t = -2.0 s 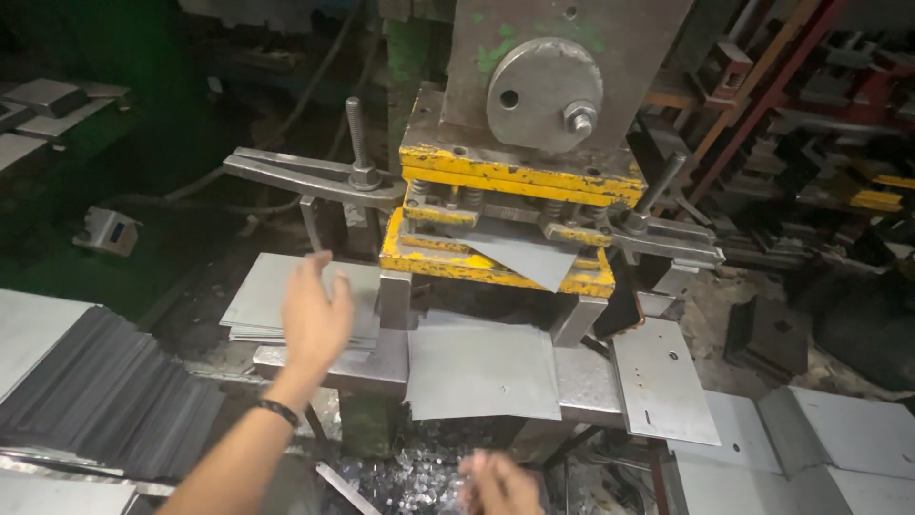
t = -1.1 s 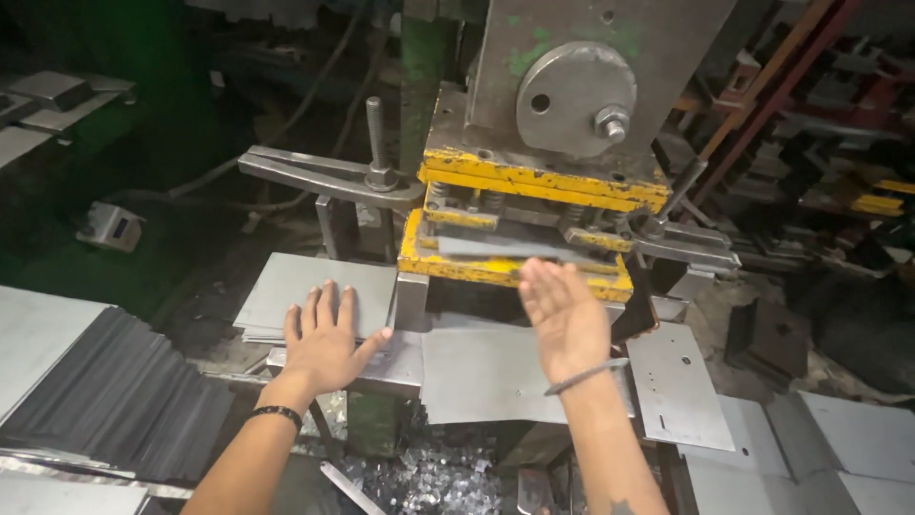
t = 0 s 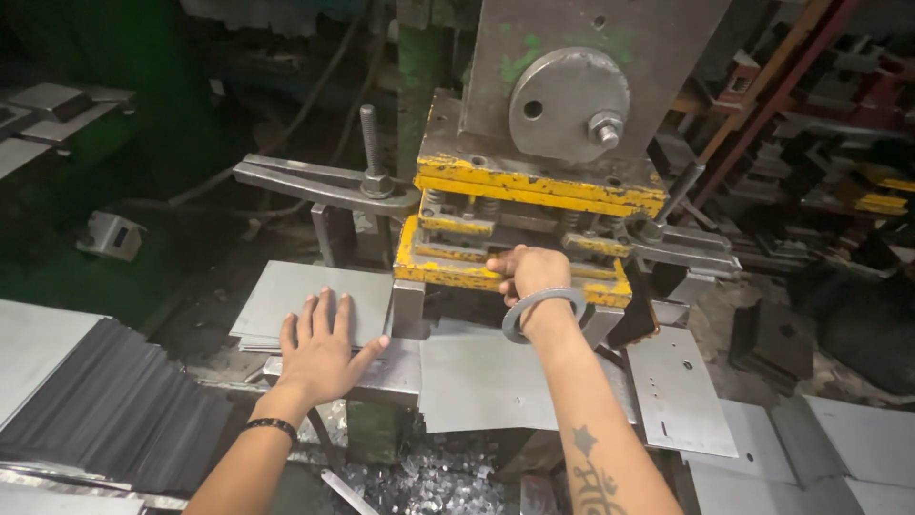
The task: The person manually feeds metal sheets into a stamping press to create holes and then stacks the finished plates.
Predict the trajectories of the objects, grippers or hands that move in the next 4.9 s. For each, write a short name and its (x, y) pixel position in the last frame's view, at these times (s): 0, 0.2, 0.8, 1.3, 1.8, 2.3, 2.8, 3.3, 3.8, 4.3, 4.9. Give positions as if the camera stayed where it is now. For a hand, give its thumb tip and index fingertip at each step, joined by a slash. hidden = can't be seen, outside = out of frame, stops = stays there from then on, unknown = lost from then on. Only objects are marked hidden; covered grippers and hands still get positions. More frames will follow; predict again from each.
grey rectangular metal sheet: (512, 249) (512, 248) (513, 253) (509, 248) (512, 284) (478, 383) stops
grey rectangular metal sheet: (312, 300) (312, 300) (312, 300) (312, 300) (312, 300) (312, 300) (311, 310) (514, 332) (518, 268) (510, 252) (514, 251)
left hand: (383, 343)/(340, 294) (383, 342)/(340, 294) (383, 341)/(339, 292) (382, 343)/(338, 295) (382, 343)/(337, 295) (384, 357)/(338, 297) (299, 329)/(300, 311) (412, 302)/(420, 303) (442, 270)/(453, 272) (362, 299)/(342, 287) (392, 366)/(348, 297)
right hand: (512, 257)/(503, 255) (513, 257)/(503, 254) (516, 253)/(505, 256) (516, 238)/(519, 242) (531, 317)/(523, 334) (472, 457)/(457, 469) (461, 449)/(444, 454) (477, 472)/(458, 440) (512, 283)/(499, 293) (505, 244)/(498, 256) (513, 241)/(499, 255)

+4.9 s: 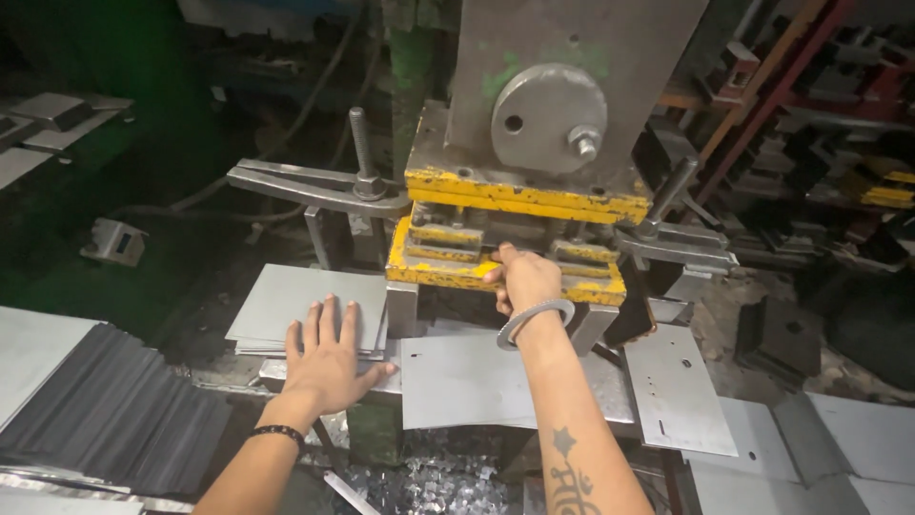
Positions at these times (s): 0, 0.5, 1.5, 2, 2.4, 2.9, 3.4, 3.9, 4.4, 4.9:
grey rectangular metal sheet: (506, 253) (508, 254) (477, 385) stops
grey rectangular metal sheet: (307, 305) (307, 305) (307, 305) (293, 330) (414, 378) (502, 280) (504, 256) stops
left hand: (390, 369)/(346, 301) (393, 370)/(348, 302) (395, 369)/(350, 302) (322, 369)/(331, 340) (342, 312)/(359, 323) (434, 281)/(448, 285) (362, 318)/(349, 311) (392, 367)/(345, 308) (391, 388)/(346, 309) (387, 393)/(343, 310)
right hand: (507, 243)/(494, 257) (506, 248)/(498, 252) (493, 437)/(484, 470) unknown

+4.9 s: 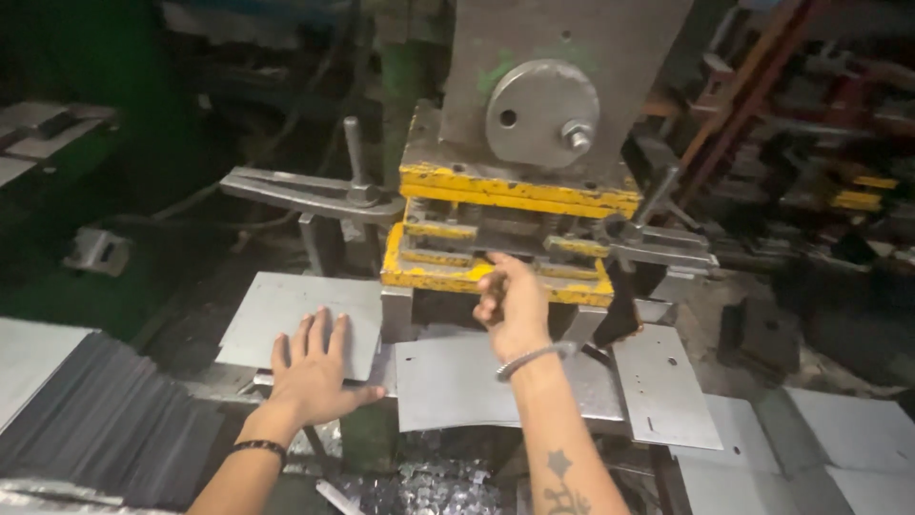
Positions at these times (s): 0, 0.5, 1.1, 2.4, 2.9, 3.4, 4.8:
grey rectangular metal sheet: (497, 255) (497, 252) (498, 253) (479, 379) stops
grey rectangular metal sheet: (300, 320) (300, 320) (300, 320) (302, 242) (293, 326) (463, 346) (497, 255)
left hand: (381, 397)/(336, 315) (382, 396)/(337, 314) (380, 397)/(336, 314) (296, 270)/(290, 230) (325, 369)/(339, 348) (346, 305)/(355, 308) (376, 348)/(341, 306)

